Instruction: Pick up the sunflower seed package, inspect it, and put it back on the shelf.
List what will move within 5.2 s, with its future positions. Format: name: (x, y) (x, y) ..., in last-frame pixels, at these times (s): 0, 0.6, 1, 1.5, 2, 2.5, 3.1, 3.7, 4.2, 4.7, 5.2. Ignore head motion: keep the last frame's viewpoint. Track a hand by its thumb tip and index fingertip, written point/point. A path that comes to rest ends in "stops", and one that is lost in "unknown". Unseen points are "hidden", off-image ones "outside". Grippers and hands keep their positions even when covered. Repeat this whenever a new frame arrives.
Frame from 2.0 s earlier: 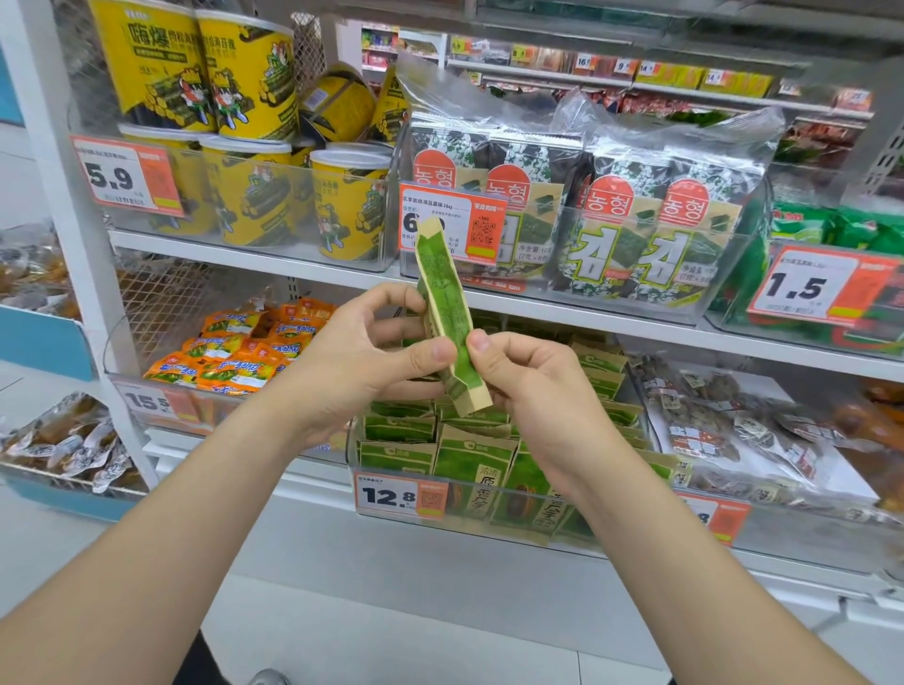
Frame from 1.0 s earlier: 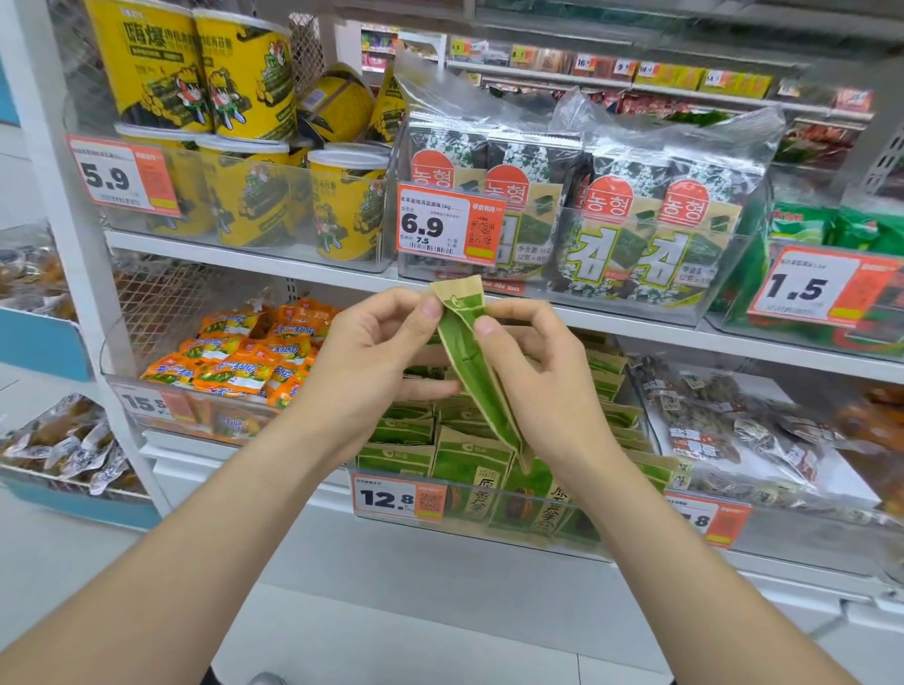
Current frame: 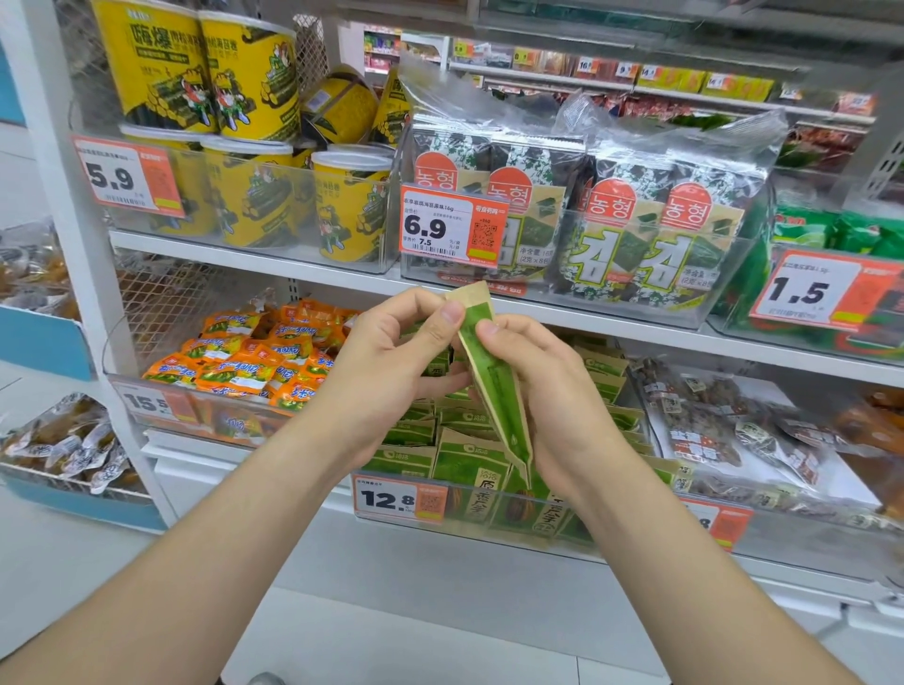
green sunflower seed packet: (496, 379) (454, 307) (458, 313) (489, 330) (482, 353) (462, 346) (463, 342) (434, 346) (434, 348) (430, 339) hidden
left hand: (454, 310)/(459, 336) (474, 370)/(440, 332) (460, 373)/(442, 330) (460, 381)/(489, 329) (419, 352)/(460, 347) (380, 361)/(396, 364) (415, 387)/(414, 359) (416, 380)/(411, 374) (401, 390)/(413, 365) (416, 361)/(404, 373) (405, 378)/(410, 377)
right hand: (477, 328)/(473, 337) (489, 325)/(479, 358) (484, 336)/(469, 373) (451, 375)/(573, 260) (462, 362)/(519, 339) (501, 364)/(491, 331) (487, 349)/(474, 319) (465, 348)/(441, 320) (462, 340)/(449, 318) (452, 339)/(447, 349) (433, 360)/(411, 348)

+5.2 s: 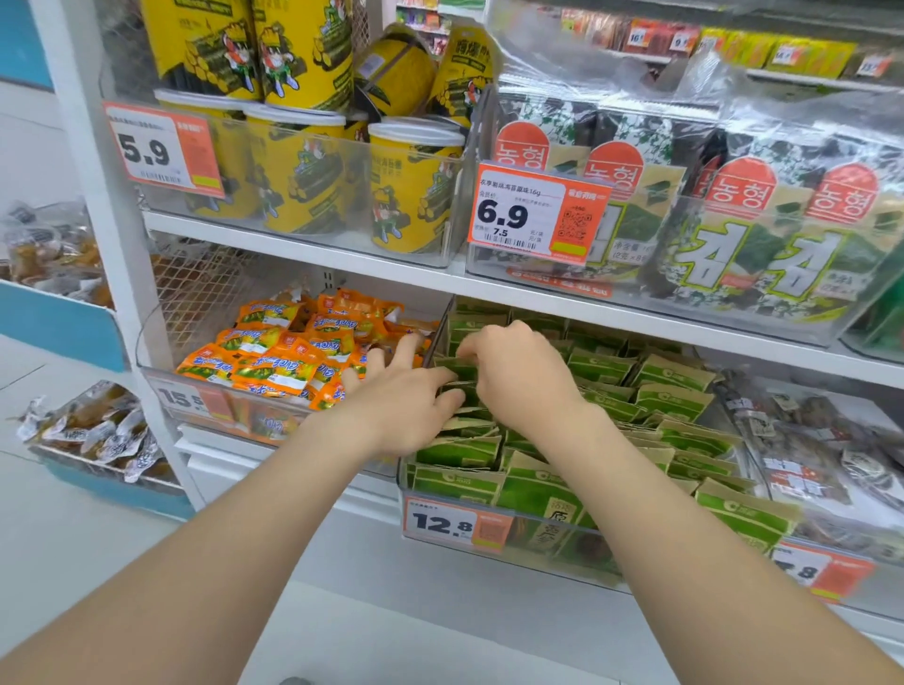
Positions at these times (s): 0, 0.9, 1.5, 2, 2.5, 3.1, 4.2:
green sunflower seed packet: hidden hidden (491, 334) (611, 386) (589, 385) (569, 381) (578, 310)
left hand: (461, 386)/(463, 383) (465, 376)/(466, 365) (432, 362)/(450, 368) (571, 326)/(582, 294) (599, 306)/(586, 310) (571, 313)/(588, 311) (555, 355)/(544, 293)
right hand: (492, 366)/(466, 351) (494, 367)/(476, 350) (544, 330)/(522, 317) (670, 283)/(653, 287) (633, 311)/(602, 308) (607, 308)/(579, 349) (599, 337)/(563, 369)

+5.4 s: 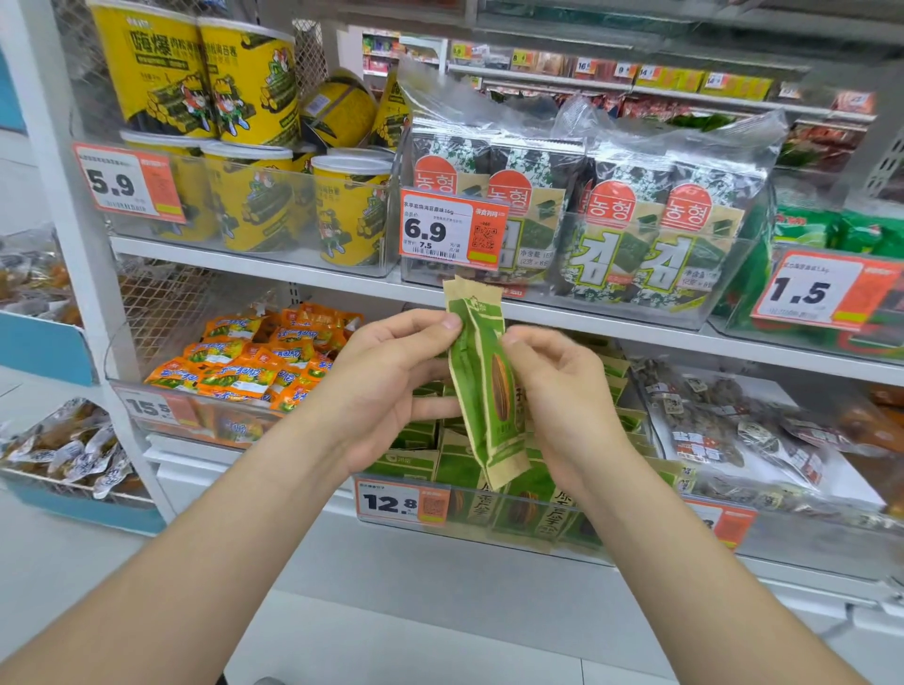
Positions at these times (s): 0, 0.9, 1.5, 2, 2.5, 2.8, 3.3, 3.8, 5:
green sunflower seed packet: (487, 383) (462, 338) (456, 313) (473, 305) (491, 341) (469, 343) (429, 348) (410, 356) hidden
left hand: (459, 328)/(473, 327) (427, 304)/(433, 308) (452, 382)/(446, 297) (449, 392)/(472, 295) (425, 352)/(472, 322) (365, 345)/(385, 347) (404, 381)/(409, 353) (399, 385)/(407, 339) (407, 381)/(408, 379)
right hand: (509, 336)/(496, 344) (452, 377)/(489, 355) (477, 351)/(473, 371) (469, 357)/(476, 364) (488, 350)/(530, 338) (492, 354)/(505, 340) (460, 353)/(434, 330) (434, 358)/(421, 351) (441, 367)/(419, 355)

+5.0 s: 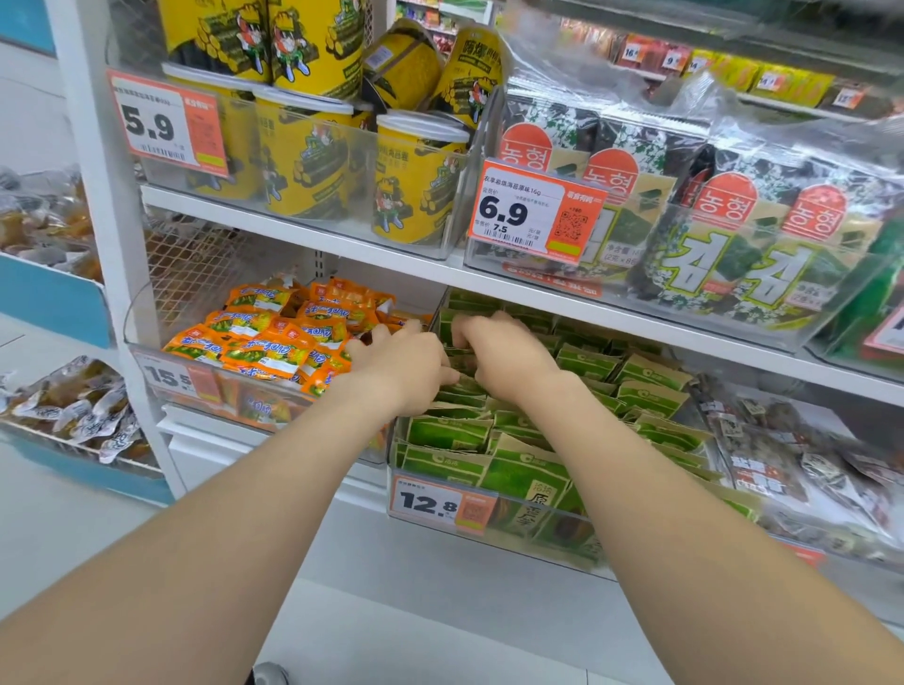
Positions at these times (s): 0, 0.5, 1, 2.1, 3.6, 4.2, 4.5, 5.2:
left hand: (450, 375)/(449, 372) (468, 365)/(436, 390) (457, 392)/(454, 398) (443, 377)/(435, 369) (437, 363)/(471, 358) (464, 333)/(455, 350) (457, 348)/(453, 329) (473, 302)/(482, 304)
right hand: (487, 363)/(465, 348) (474, 367)/(453, 345) (462, 383)/(463, 362) (474, 363)/(454, 342) (490, 376)/(506, 356) (497, 358)/(509, 375) (510, 354)/(514, 386) (529, 349)/(528, 311)

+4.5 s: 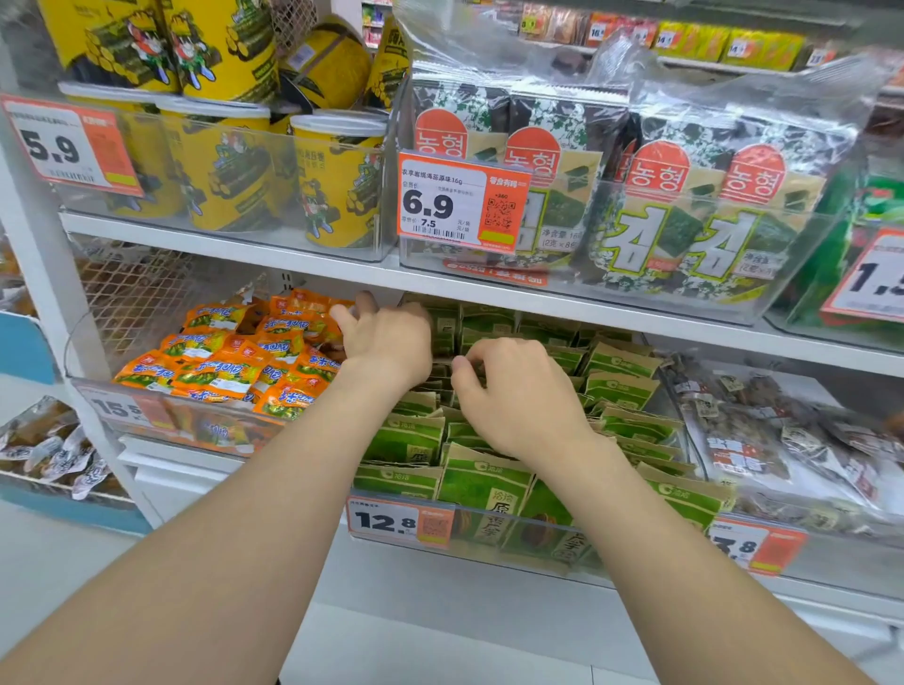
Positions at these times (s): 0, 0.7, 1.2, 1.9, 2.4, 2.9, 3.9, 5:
green sunflower seed packet: hidden (443, 333) (501, 352) (527, 376) (450, 315) (520, 312) (515, 351) (541, 398)
left hand: (415, 351)/(412, 331) (401, 303)/(412, 304) (477, 252)/(457, 222) (512, 290)/(530, 309) (404, 251)/(426, 266) (508, 378)/(491, 329) (430, 273)/(462, 279) (506, 321)/(516, 329)
right hand: (459, 353)/(469, 386) (466, 347)/(463, 307) (521, 301)/(506, 284) (548, 314)/(509, 332) (471, 374)/(495, 386) (547, 341)/(515, 362) (559, 328)/(536, 354) (553, 320)/(520, 341)

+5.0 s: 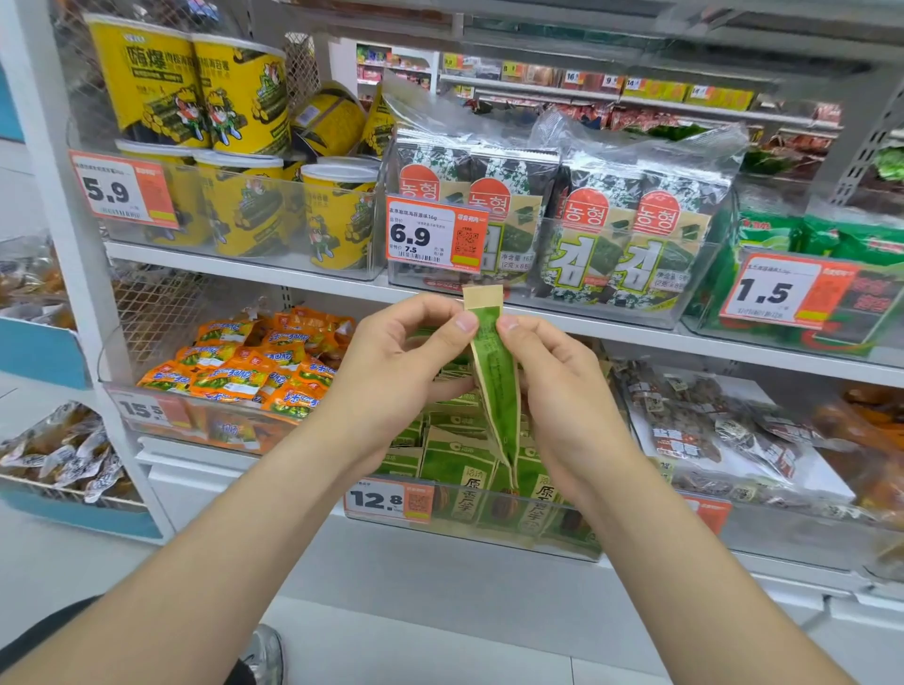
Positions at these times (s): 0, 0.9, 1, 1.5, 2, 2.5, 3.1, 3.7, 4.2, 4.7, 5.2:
green sunflower seed packet: (494, 381) (486, 324) (484, 328) (494, 346) (473, 340) (401, 339) hidden hidden hidden hidden hidden
left hand: (465, 322)/(475, 329) (469, 381)/(480, 301) (466, 380)/(478, 304) (474, 392)/(508, 319) (396, 339)/(404, 330) (391, 375)/(388, 370) (384, 378)/(381, 411) (371, 386)/(376, 398) (375, 386)/(382, 382) (393, 376)/(399, 370) (393, 396)/(378, 392)
right hand: (503, 322)/(478, 338) (496, 339)/(485, 363) (495, 341)/(485, 367) (486, 350)/(530, 279) (512, 343)/(506, 311) (430, 340)/(426, 341) (423, 358)/(406, 340) (417, 371)/(409, 359) (422, 361)/(409, 363) (433, 358)/(421, 343) (387, 363)/(399, 351)

